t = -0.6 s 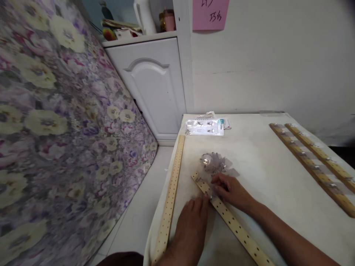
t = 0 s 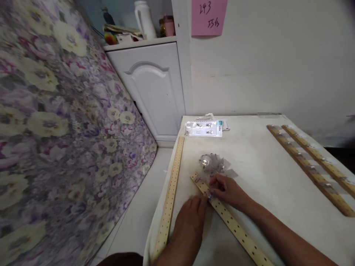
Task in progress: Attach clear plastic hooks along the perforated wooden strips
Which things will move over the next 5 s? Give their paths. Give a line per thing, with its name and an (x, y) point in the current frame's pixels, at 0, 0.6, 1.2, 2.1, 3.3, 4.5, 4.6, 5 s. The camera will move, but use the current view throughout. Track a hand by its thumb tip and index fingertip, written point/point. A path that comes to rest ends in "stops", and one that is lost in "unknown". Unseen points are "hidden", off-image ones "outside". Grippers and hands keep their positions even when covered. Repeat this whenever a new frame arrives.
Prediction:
clear plastic hook: (232, 174) (227, 172) (229, 173) (227, 192) (224, 208) (227, 212) stops
left hand: (197, 214)/(208, 196) (202, 211)/(205, 214) (215, 225)/(214, 231) (223, 216)/(224, 210) (218, 230)/(218, 241) (214, 238)/(222, 215) unknown
right hand: (213, 190)/(212, 187) (225, 175)/(223, 174) (235, 176)/(230, 172) (230, 195)/(232, 193) (229, 207)/(225, 201) (231, 208)/(228, 203) stops

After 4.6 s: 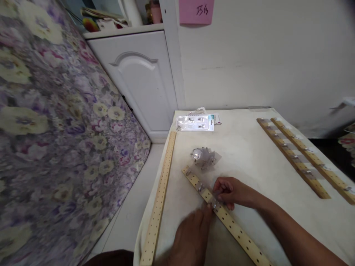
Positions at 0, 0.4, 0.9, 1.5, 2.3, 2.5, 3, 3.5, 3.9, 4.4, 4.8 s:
perforated wooden strip: (221, 212) (221, 212) (221, 212) (220, 219) (204, 202) (204, 199) stops
clear plastic hook: (215, 203) (215, 204) (216, 204) (198, 185) stops
clear plastic hook: hidden hidden hidden hidden hidden hidden hidden (211, 163) (222, 170) (219, 189) (207, 218)
right hand: (219, 199)/(217, 195) (219, 200)/(217, 195) (221, 195)/(218, 189) (245, 252)/(243, 233) (220, 224)/(221, 221) (217, 221)/(218, 218) (222, 207)/(221, 205) (214, 166)/(211, 165) (225, 170)/(222, 170) (225, 194)/(222, 194) (215, 223)/(207, 221)

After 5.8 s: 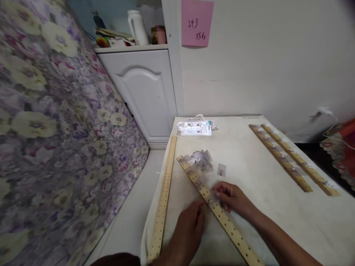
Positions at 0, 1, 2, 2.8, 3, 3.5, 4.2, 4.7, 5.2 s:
clear plastic hook: (222, 170) (222, 170) (222, 170) (222, 170) (222, 170) (221, 169) (226, 172) (226, 211) (225, 214)
left hand: (203, 213)/(207, 206) (207, 213)/(208, 209) (208, 212)/(209, 210) (205, 214)/(210, 202) (202, 217)/(209, 200) (201, 218)/(207, 213) (207, 224)/(209, 227) (210, 237)/(214, 240) (210, 237)/(220, 226)
right hand: (215, 194)/(215, 194) (215, 192)/(214, 192) (215, 192)/(214, 191) (216, 191)/(215, 188) (217, 189)/(216, 187) (227, 168)/(224, 164) (230, 170)/(229, 167) (231, 207)/(227, 201) (230, 210)/(228, 208)

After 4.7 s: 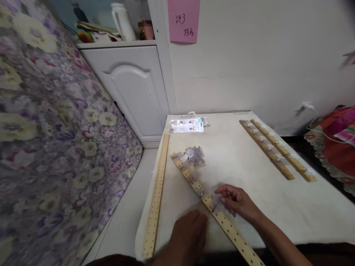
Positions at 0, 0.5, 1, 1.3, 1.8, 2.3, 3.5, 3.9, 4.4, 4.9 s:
left hand: (202, 229)/(205, 231) (201, 229)/(211, 218) (203, 227)/(212, 212) (204, 228)/(212, 212) (204, 227)/(212, 213) (206, 225)/(210, 215) (203, 230)/(211, 211) stops
right hand: (220, 199)/(217, 195) (220, 202)/(218, 200) (221, 203)/(219, 201) (221, 202)/(219, 201) (220, 202)/(219, 201) (220, 203)/(218, 201) (221, 203)/(219, 203) (220, 203)/(219, 202) (221, 203)/(219, 203) (223, 200)/(218, 197)

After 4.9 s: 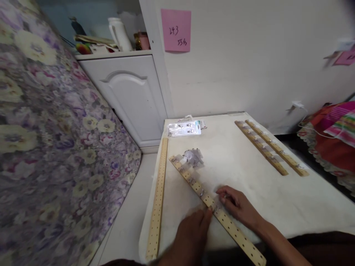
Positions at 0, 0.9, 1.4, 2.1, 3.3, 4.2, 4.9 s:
clear plastic hook: hidden hidden hidden (205, 156) (245, 234) (234, 223) (234, 225)
left hand: (205, 227)/(213, 209) (204, 226)/(213, 209) (201, 226)/(210, 209) (199, 225)/(208, 212) (243, 241)/(245, 249) (231, 236)/(232, 240) (223, 254)/(233, 231)
right hand: (222, 198)/(218, 196) (218, 203)/(217, 199) (219, 183)/(219, 184) (209, 157)/(211, 159) (254, 241)/(253, 243) (239, 221)/(235, 216) (240, 220)/(234, 213)

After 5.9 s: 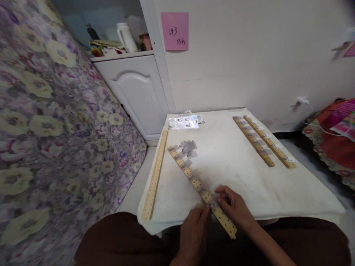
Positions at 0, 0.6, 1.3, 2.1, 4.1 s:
left hand: (201, 222)/(210, 207) (201, 222)/(210, 207) (201, 223)/(210, 207) (199, 226)/(208, 211) (201, 221)/(208, 217)
right hand: (219, 199)/(216, 194) (220, 200)/(216, 194) (220, 200)/(217, 194) (228, 216)/(227, 207) (209, 156)/(209, 157)

